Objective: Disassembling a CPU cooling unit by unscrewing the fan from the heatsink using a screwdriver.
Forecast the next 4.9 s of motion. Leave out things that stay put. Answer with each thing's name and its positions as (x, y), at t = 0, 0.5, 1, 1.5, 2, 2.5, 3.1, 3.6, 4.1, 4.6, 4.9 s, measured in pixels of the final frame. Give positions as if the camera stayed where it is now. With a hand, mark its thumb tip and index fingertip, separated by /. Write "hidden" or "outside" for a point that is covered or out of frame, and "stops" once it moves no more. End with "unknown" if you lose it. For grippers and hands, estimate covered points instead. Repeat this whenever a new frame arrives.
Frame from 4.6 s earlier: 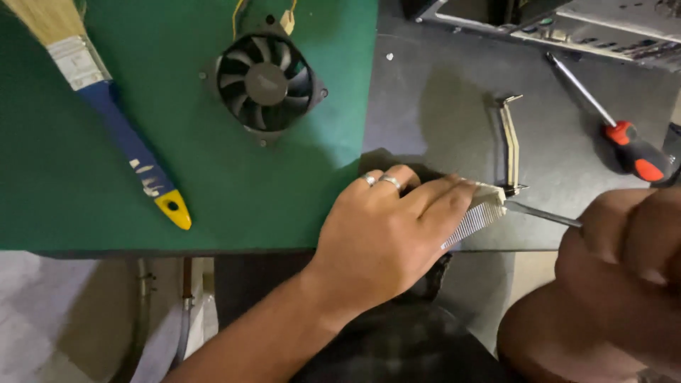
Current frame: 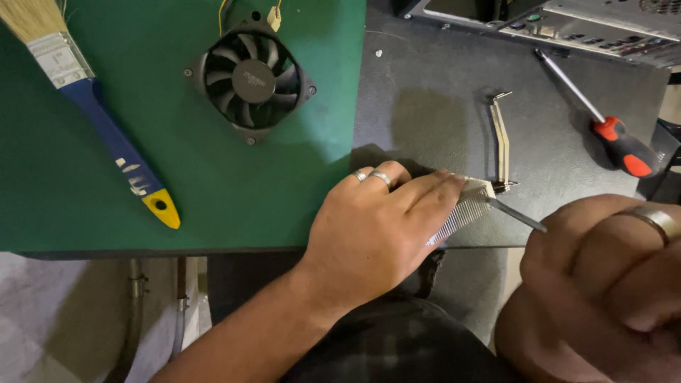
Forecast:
silver finned heatsink: (458, 211) (456, 209) (466, 228) (488, 254) (492, 259) (491, 257) (522, 287) (549, 266) (488, 210) (477, 194) (476, 197)
metal retention clip: (501, 141) (501, 141) (501, 141) (501, 141) (501, 141) (501, 141) (501, 141) (501, 141) (501, 141) (501, 141) (494, 128)
yellow-handled flathead screwdriver: (541, 228) (542, 234) (608, 222) outside outside (656, 359) hidden hidden hidden hidden hidden
left hand: (447, 216)/(454, 180) (441, 213)/(455, 179) (432, 236)/(462, 199) (440, 239)/(481, 214) (439, 236)/(483, 212) (440, 236)/(482, 211) (469, 257)/(498, 224) (456, 237)/(503, 200) (425, 204)/(477, 158) (444, 193)/(465, 157) (443, 203)/(468, 155)
right hand: (664, 231)/(649, 208) (607, 279)/(636, 263) outside outside outside outside outside (573, 238)/(566, 244) (523, 205)/(527, 199) (495, 164)/(516, 158) (487, 159)/(502, 163)

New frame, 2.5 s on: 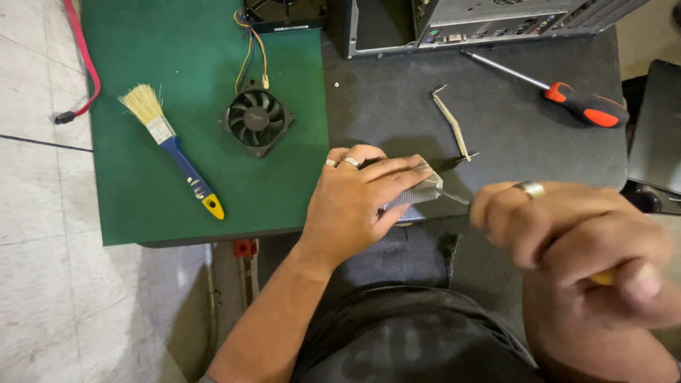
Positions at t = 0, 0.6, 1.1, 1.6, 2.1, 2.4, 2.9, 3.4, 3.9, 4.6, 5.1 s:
silver finned heatsink: (413, 190) (416, 195) (416, 171) (400, 157) (398, 151) (399, 154) (397, 155) (389, 167) stops
metal retention clip: (453, 124) (453, 124) (453, 124) (453, 124) (453, 124) (442, 114) (537, 88) (543, 121) (530, 115) (454, 125) (418, 119)
yellow-handled flathead screwdriver: (471, 204) (640, 150) hidden outside (607, 113) (612, 188) stops
left hand: (408, 201)/(428, 172) (421, 206)/(430, 174) (404, 191)/(424, 153) (393, 180)/(412, 132) (410, 170)/(411, 137) (411, 178)/(413, 135) (397, 176)/(407, 126) (303, 140)/(290, 111) (282, 136)/(225, 81) (483, 170)/(480, 114) (395, 113)/(365, 147)
right hand: (633, 269)/(565, 285) outside (518, 181)/(521, 190) (478, 167)/(485, 162) (450, 141)/(471, 133) (446, 139)/(464, 141) (532, 112)/(533, 131) (539, 114)/(557, 116) (524, 117)/(549, 108) (467, 141)/(460, 145) (444, 143)/(440, 143)

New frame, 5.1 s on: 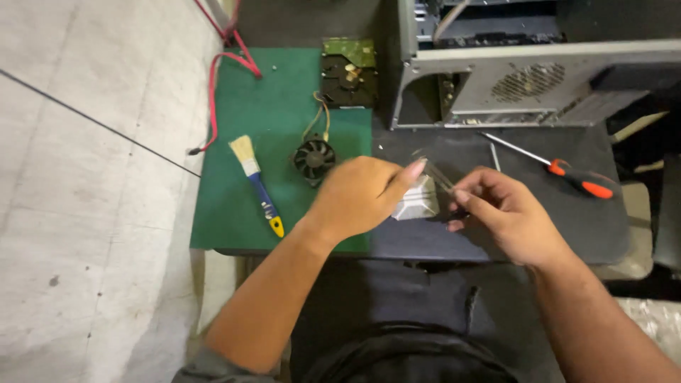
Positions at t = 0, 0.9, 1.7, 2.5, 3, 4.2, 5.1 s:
silver finned heatsink: (415, 198) (404, 193) (398, 182) (389, 183) (377, 198) (363, 186) (356, 184)
black cooling fan: (315, 160) (315, 160) (315, 160) (315, 160) (313, 158) (397, 167) (392, 168)
metal retention clip: (438, 177) (409, 190) (397, 182) (395, 182) (376, 197) (353, 183) (348, 183)
left hand: (420, 166)/(397, 191) (405, 222)/(390, 171) (400, 212)/(383, 158) (399, 209)/(381, 161) (392, 215)/(370, 171) (387, 208)/(363, 157) (385, 205)/(359, 155)
right hand: (459, 196)/(456, 196) (430, 190)/(431, 185) (409, 185)/(421, 162) (447, 160)/(434, 143) (297, 174)/(329, 133) (400, 203)/(373, 143) (396, 206)/(368, 146)

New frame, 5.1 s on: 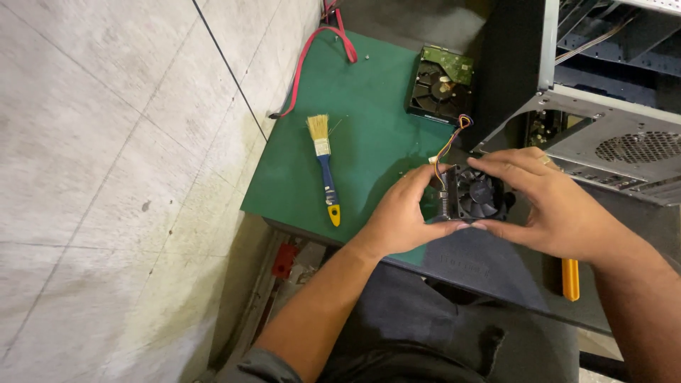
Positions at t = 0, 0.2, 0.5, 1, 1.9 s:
silver finned heatsink: (455, 198) (454, 198) (450, 197) (463, 197) (487, 199)
black cooling fan: (478, 191) (476, 192) (474, 189) (477, 188) (484, 176)
metal retention clip: (444, 195) (442, 195) (437, 193) (468, 192) (524, 188)
left hand: (465, 227)/(450, 169) (464, 226)/(449, 168) (462, 225)/(450, 169) (473, 179)/(465, 167) (480, 167)/(488, 180)
right hand: (479, 231)/(471, 163) (478, 230)/(470, 162) (476, 228)/(465, 160) (473, 221)/(472, 159) (560, 273)/(570, 251)

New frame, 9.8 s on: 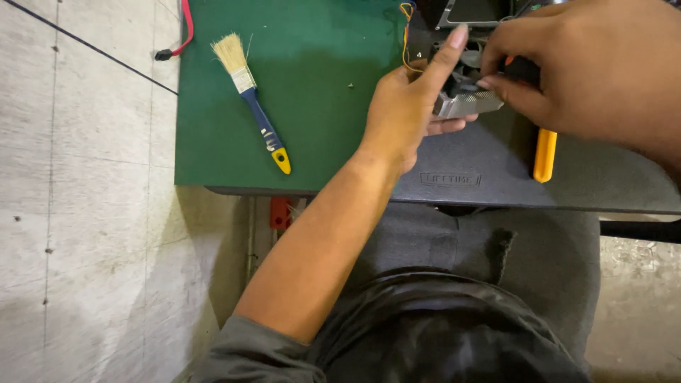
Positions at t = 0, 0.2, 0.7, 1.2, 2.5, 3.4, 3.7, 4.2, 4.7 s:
black cooling fan: (471, 61) (477, 58) (483, 60) (486, 65) (490, 67) (487, 79) (488, 76) (487, 74) (478, 76)
red and black screwdriver: (517, 64) (528, 68) (540, 70) (549, 73) (572, 72) (551, 95) (554, 94) (558, 94) (553, 90)
left hand: (464, 34)/(466, 65) (462, 38)/(464, 66) (467, 38)/(465, 72) (476, 42)/(466, 82) (477, 119)/(465, 59) (479, 132)/(469, 59) (478, 131)/(462, 56) stops
right hand: (491, 78)/(502, 72) (498, 86)/(511, 71) (503, 84)/(510, 71) (504, 93)/(509, 81) (521, 85)/(528, 88) (496, 105)/(479, 87) (499, 97)/(484, 84) (499, 97)/(490, 88) (487, 108)/(500, 89)

